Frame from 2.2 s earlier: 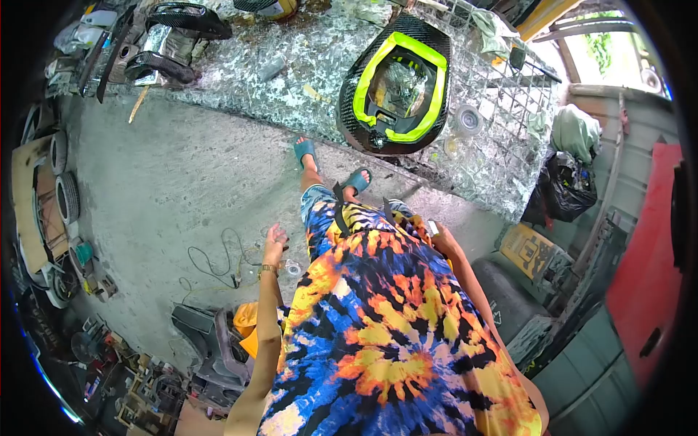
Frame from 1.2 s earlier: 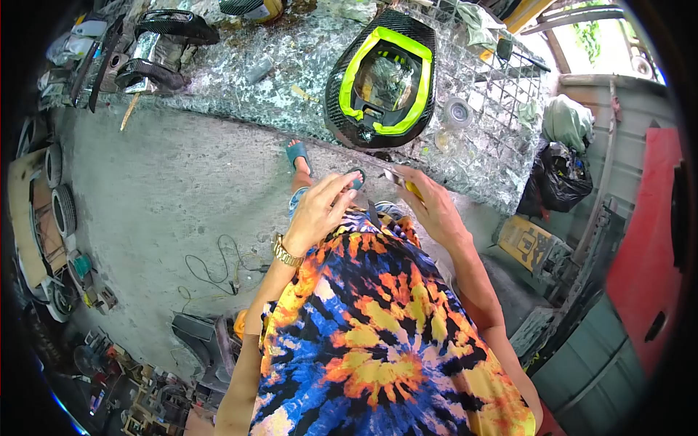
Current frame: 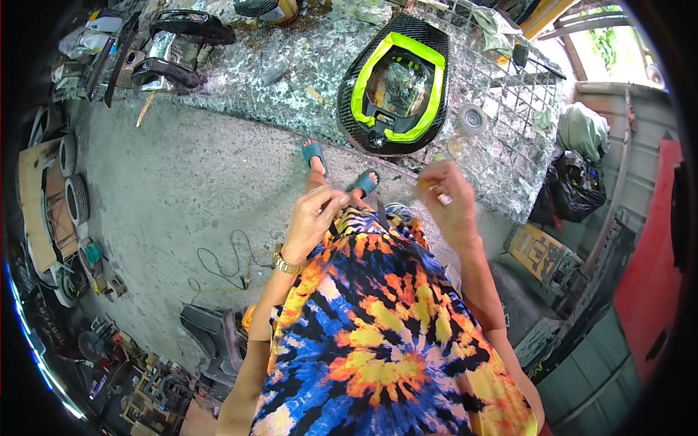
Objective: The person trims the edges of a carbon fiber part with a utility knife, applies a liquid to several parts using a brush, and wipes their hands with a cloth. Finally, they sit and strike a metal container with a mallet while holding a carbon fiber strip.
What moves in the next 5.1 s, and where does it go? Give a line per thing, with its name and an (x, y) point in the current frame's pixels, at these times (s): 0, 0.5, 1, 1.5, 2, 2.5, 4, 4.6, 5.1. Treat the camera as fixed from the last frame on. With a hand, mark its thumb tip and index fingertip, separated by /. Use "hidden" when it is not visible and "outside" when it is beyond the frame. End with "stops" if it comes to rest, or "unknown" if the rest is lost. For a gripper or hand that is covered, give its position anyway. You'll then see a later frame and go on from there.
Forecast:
yellow utility knife: (433, 191) (418, 184) (411, 191) (434, 231) (453, 241) (440, 219) (428, 236) (435, 236) (520, 143)
left hand: (340, 205)/(342, 191) (354, 189)/(353, 159) (354, 175)/(367, 139) (291, 223)/(294, 224) (276, 223)/(297, 218) (268, 180)/(273, 178) (276, 194)/(276, 196) (288, 235)/(289, 239) (275, 220)/(276, 218)
right hand: (414, 189)/(424, 180) (415, 189)/(420, 184) (411, 198)/(416, 194) (429, 230)/(433, 232) (443, 246)/(450, 256) (436, 222)/(438, 228) (419, 241)/(423, 243) (425, 241)/(428, 241) (507, 144)/(511, 134)

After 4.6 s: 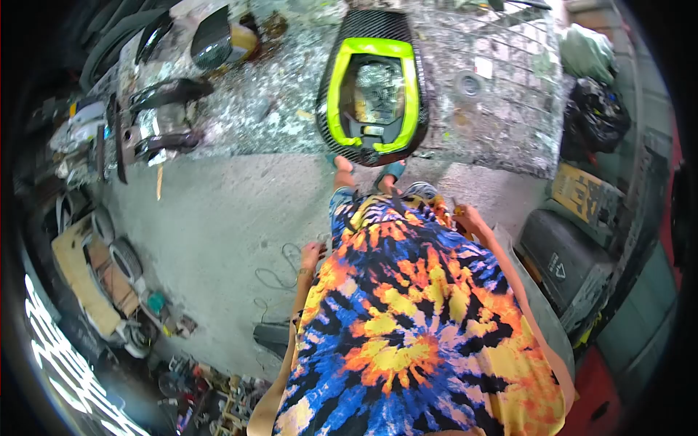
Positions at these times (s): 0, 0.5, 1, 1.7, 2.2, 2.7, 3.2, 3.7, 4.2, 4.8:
yellow utility knife: (458, 209) (508, 98) (525, 137) (525, 137) (525, 137) hidden hidden hidden hidden hidden
clear plastic resin cup: hidden hidden hidden hidden hidden (103, 100) (103, 100) (103, 100) (105, 69) (85, 79)
left hand: (323, 240)/(325, 244) (307, 230)/(309, 228) (315, 248)/(323, 254) (238, 259)/(262, 266) (162, 214)/(173, 203) (190, 236)/(201, 231) (122, 220)/(128, 218) (96, 175)/(103, 172) (102, 212)/(107, 212) (74, 172)/(79, 170)
right hand: (451, 216)/(454, 214) (500, 99)/(501, 87) (568, 126)/(572, 118) (349, 211)/(352, 201) (316, 158)/(323, 162) (274, 173)/(275, 175) (175, 185)/(183, 188) (63, 133)/(66, 124) (90, 78)/(98, 63) (72, 81)/(79, 67)

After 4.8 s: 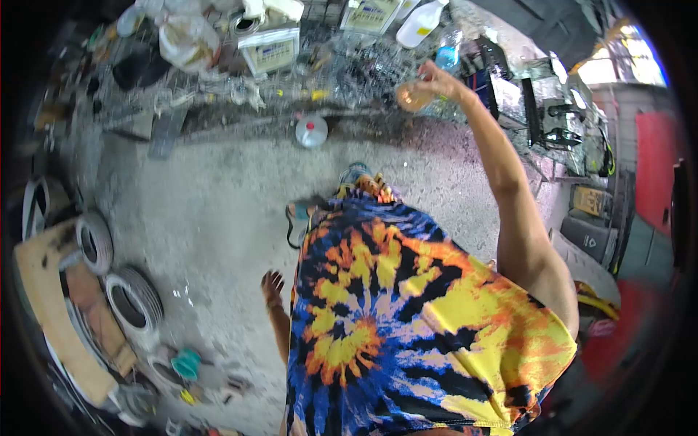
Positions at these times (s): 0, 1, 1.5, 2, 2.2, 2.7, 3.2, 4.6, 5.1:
clear plastic resin cup: (413, 96) (513, 180) (573, 160) (619, 137) (617, 127) (612, 117) (612, 115) (615, 114) (618, 119)
left hand: (268, 271)/(270, 268) (339, 213)/(339, 218) (423, 193)/(420, 197) (450, 182)/(447, 186) (477, 194)/(472, 196) (505, 206)/(500, 207) (507, 193)/(504, 194) stops
right hand: (414, 86)/(420, 72) (533, 187)/(538, 180) (588, 164)/(590, 162) (618, 137)/(624, 140) (615, 127)/(622, 129) (610, 118)/(616, 117) (610, 116)/(615, 114) (610, 117)/(616, 112) (612, 119)/(621, 118)

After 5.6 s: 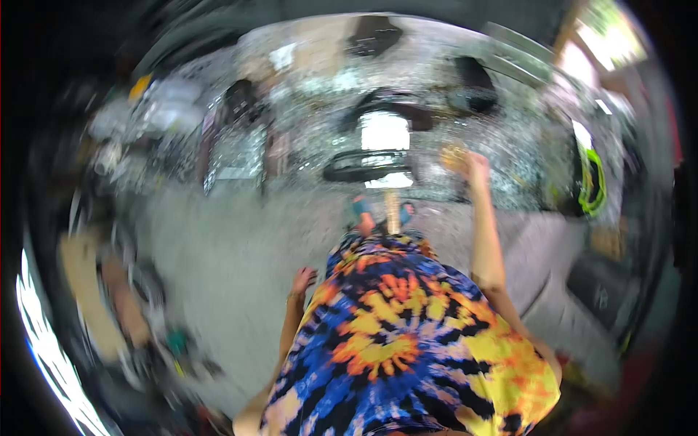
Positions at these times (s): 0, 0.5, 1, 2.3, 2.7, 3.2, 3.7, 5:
small brush with orange bristles: hidden hidden hidden hidden (314, 279) (435, 364) (516, 208) (516, 122)
left hand: (310, 266)/(313, 267) (286, 281)/(290, 282) (206, 268)/(211, 266) (170, 255)/(174, 256) (190, 255)/(194, 256) (254, 274)/(255, 275) (316, 261)/(315, 260) (374, 276)/(375, 276)
right hand: (464, 153)/(464, 153) (535, 166)/(539, 160) (130, 180)/(133, 176) (257, 198)/(254, 202) (313, 279)/(312, 281) (438, 377)/(437, 374) (530, 221)/(529, 218) (518, 129)/(521, 125)

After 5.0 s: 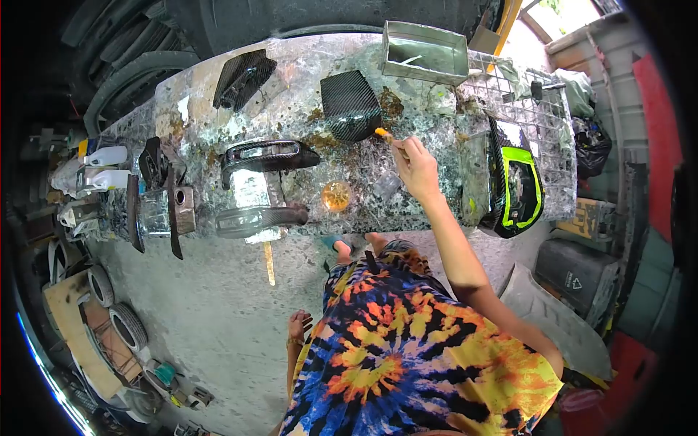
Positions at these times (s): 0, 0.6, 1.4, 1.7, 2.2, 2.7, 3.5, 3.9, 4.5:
small brush with orange bristles: (390, 140) (376, 148) (357, 122) (362, 164) (351, 160) (340, 163) (323, 95) (323, 64) (333, 165)
right hand: (395, 147)/(398, 142) (381, 161)/(384, 154) (365, 142)/(368, 135) (366, 175)/(369, 169) (355, 176)/(358, 171) (345, 178)/(349, 172) (312, 80)/(325, 80) (317, 51)/(325, 53) (341, 180)/(344, 175)

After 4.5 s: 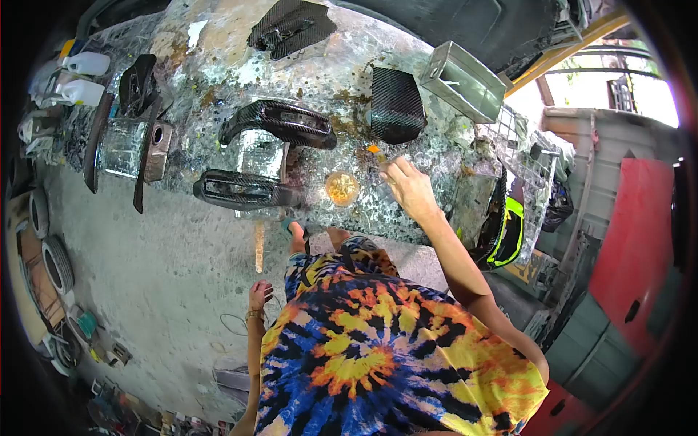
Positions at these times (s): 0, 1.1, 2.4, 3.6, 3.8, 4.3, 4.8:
small brush with orange bristles: (380, 157) (383, 62) (389, 90) (425, 89) (417, 90) (431, 87) (426, 58)
left hand: (263, 279)/(266, 280) (278, 294)/(279, 293) (274, 280)/(275, 281) (273, 281)/(274, 281) (280, 289)/(282, 290) (274, 300)/(269, 294) (280, 289)/(279, 290)
right hand: (385, 175)/(389, 170) (382, 43)/(387, 50) (388, 74)/(391, 80) (428, 70)/(429, 77) (419, 75)/(421, 80) (432, 71)/(433, 75) (433, 53)/(433, 56)

